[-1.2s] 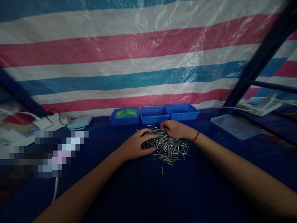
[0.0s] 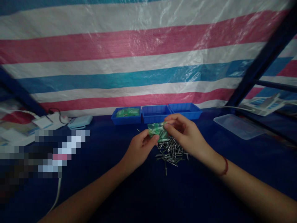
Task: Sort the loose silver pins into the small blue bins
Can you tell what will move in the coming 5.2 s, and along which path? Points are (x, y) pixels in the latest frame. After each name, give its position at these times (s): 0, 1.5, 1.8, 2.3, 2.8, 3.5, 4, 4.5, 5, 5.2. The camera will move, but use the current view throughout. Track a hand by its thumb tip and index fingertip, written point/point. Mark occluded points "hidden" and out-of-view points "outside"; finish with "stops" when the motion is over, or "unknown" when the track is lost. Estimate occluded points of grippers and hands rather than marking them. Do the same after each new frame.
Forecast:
green plastic packet: (158, 132) (153, 135) (128, 115) (128, 112) stops
pile of silver pins: (170, 151) (170, 151) (170, 151) (170, 151) (163, 142) (160, 147) (163, 149) (161, 143) (160, 138) (162, 142)
left hand: (158, 136)/(159, 137) (155, 136)/(155, 139) (134, 114)/(135, 116) (124, 107)/(122, 105) (156, 142)/(153, 126) (154, 133)/(157, 129) (161, 149)/(158, 128) (161, 154)/(160, 130) (157, 143)/(159, 125) (161, 147)/(160, 127)
right hand: (163, 127)/(165, 123) (156, 139)/(162, 143) (159, 135)/(157, 129) (166, 127)/(164, 121) (168, 159)/(162, 128) (159, 134)/(161, 135) (161, 143)/(157, 132) (165, 150)/(158, 136) (159, 139)/(158, 130) (162, 133)/(161, 129)

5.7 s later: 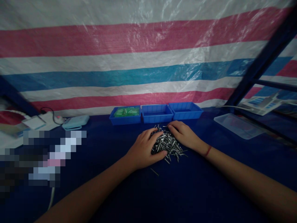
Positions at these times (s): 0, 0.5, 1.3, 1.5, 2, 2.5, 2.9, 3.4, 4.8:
left hand: (166, 153)/(163, 134) (160, 177)/(159, 133) (161, 157)/(158, 131) (161, 157)/(158, 131) (162, 156)/(159, 130) (170, 138)/(170, 135) (166, 140)/(168, 138) (165, 138)/(168, 136) (146, 137)/(153, 136)
right hand: (168, 126)/(165, 129) (167, 141)/(165, 133) (164, 142)/(160, 142) (163, 141)/(160, 141) (166, 140)/(166, 141) (175, 140)/(177, 139) (170, 141)/(169, 145) (174, 141)/(173, 137) (171, 117)/(170, 120)

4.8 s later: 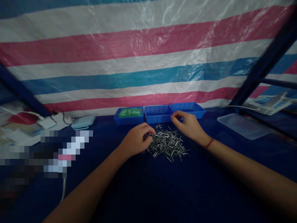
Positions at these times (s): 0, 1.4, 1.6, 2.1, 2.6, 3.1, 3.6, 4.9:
left hand: (148, 136)/(155, 135) (157, 157)/(155, 159) (156, 156)/(154, 160) (166, 145)/(167, 141) (167, 140)/(169, 139) (166, 139)/(168, 138) (167, 140)/(171, 142) (176, 158)/(174, 155)
right hand: (172, 117)/(171, 120) (178, 134)/(175, 137) (176, 137)/(174, 141) (171, 143)/(170, 145) (172, 139)/(170, 144) (174, 140)/(172, 137) (177, 144)/(173, 143) (181, 129)/(177, 130)

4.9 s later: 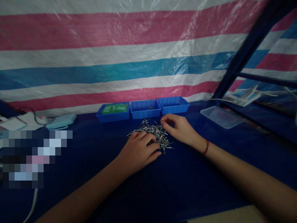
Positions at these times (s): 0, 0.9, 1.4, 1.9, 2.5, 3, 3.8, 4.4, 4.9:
silver pin: hidden hidden hidden hidden hidden (154, 132) (153, 133) (152, 100) hidden
left hand: (159, 152)/(158, 149) (160, 150)/(160, 150) (161, 150)/(158, 149) (162, 150)/(161, 150) (154, 140)/(156, 140) (154, 137)/(156, 139) (151, 136)/(152, 135) (144, 132)/(145, 129) (150, 152)/(153, 152)
right hand: (164, 123)/(161, 124) (163, 125)/(160, 127) (162, 126)/(159, 128) (162, 127)/(158, 129) (158, 129)/(159, 136) (157, 135)/(154, 132) (156, 135)/(153, 132) (154, 102)/(153, 104) (158, 121)/(156, 117)

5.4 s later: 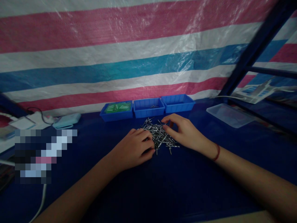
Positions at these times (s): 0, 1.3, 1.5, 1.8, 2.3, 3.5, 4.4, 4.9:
silver pin: hidden hidden hidden (156, 132) (158, 133) (154, 107) hidden hidden
left hand: (154, 150)/(152, 150) (157, 152)/(157, 153) (158, 141)/(159, 143) (155, 135)/(153, 134) (159, 138)/(160, 138) (154, 146)/(158, 143) (162, 150)/(165, 150) (165, 152)/(165, 153)
right hand: (165, 126)/(162, 124) (163, 132)/(158, 129) (165, 131)/(159, 130) (159, 137)/(157, 136) (160, 135)/(159, 134) (159, 112)/(157, 108) (167, 125)/(163, 122) (166, 128)/(162, 125)

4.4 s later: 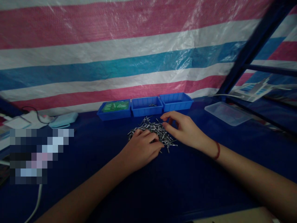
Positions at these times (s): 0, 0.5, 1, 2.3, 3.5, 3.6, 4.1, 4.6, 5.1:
left hand: (160, 149)/(163, 149) (162, 150)/(162, 151) (152, 132)/(155, 132) (152, 135)/(152, 135) (151, 138)/(155, 137) (155, 139)/(156, 137) (156, 133)/(156, 133) (157, 135)/(157, 132) (153, 134)/(155, 131)
right hand: (165, 124)/(161, 120) (164, 126)/(159, 123) (158, 131)/(156, 135) (157, 135)/(152, 135) (168, 120)/(166, 119) (168, 120)/(165, 120) (166, 124)/(162, 124) (160, 136)/(157, 137) (159, 134)/(157, 132)

